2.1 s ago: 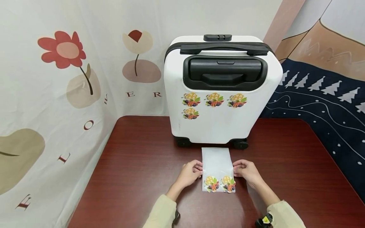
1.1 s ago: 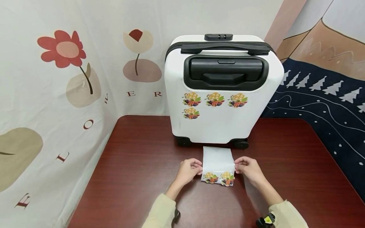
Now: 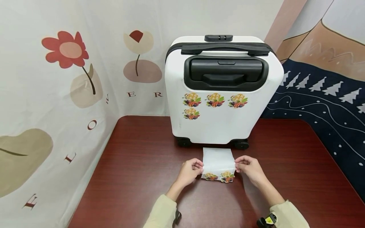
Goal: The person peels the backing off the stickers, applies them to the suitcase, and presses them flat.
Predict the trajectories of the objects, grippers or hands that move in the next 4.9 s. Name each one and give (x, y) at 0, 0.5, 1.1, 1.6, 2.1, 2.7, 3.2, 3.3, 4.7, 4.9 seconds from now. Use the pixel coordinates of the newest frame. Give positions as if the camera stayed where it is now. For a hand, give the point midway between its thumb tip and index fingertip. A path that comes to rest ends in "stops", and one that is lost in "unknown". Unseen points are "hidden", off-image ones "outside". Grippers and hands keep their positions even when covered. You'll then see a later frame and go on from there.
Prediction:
right hand: (231, 164) (232, 165) (229, 164) (220, 170) (214, 175) (213, 177) (213, 178) (213, 178) (217, 178) (217, 177)

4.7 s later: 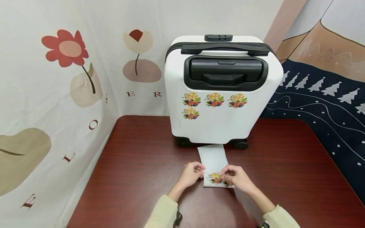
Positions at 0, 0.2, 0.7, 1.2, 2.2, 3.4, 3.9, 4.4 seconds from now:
fruit sticker: (215, 178) (215, 177) (215, 177) (215, 176) (213, 169) (209, 150) (210, 138) (211, 129)
left hand: (199, 172) (199, 174) (201, 176) (202, 175) (201, 169) (198, 150) (198, 138) (198, 128)
right hand: (217, 178) (217, 177) (217, 176) (217, 175) (214, 168) (211, 151) (212, 138) (213, 130)

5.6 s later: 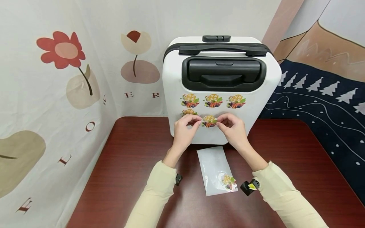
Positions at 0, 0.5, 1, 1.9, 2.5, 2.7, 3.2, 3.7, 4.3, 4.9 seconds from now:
right hand: (212, 122) (214, 120) (214, 120) (211, 118) (211, 117) (211, 117) (214, 117) (212, 120) (203, 118) (203, 122)

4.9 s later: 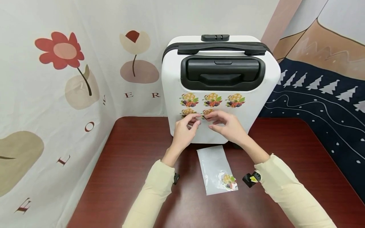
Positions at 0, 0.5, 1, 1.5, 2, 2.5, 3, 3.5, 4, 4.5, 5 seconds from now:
right hand: (202, 122) (204, 125) (201, 118) (204, 124) (204, 121) (206, 120) (209, 125) (206, 119) (209, 119) (211, 123) (209, 118)

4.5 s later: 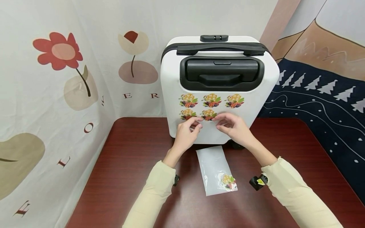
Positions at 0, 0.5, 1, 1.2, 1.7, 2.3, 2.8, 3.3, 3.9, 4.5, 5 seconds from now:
left hand: (198, 123) (198, 123) (197, 123) (197, 123) (197, 125) (195, 133) (193, 145) (192, 155) (193, 163) (194, 168) (195, 170)
right hand: (210, 123) (208, 119) (211, 120) (212, 121) (212, 123) (215, 128) (218, 141) (223, 152) (226, 160) (227, 166) (227, 168)

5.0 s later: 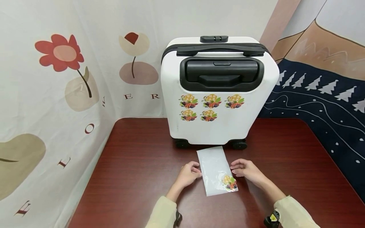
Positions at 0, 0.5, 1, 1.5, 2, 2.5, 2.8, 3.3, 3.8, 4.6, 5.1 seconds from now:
fruit sticker: (229, 182) (229, 182) (229, 182) (229, 182) (229, 184) (227, 184) (226, 180) stops
right hand: (228, 169) (228, 168) (228, 168) (227, 169) (228, 168) (228, 169) (228, 167) (228, 168) (225, 173) (225, 175) (226, 177)

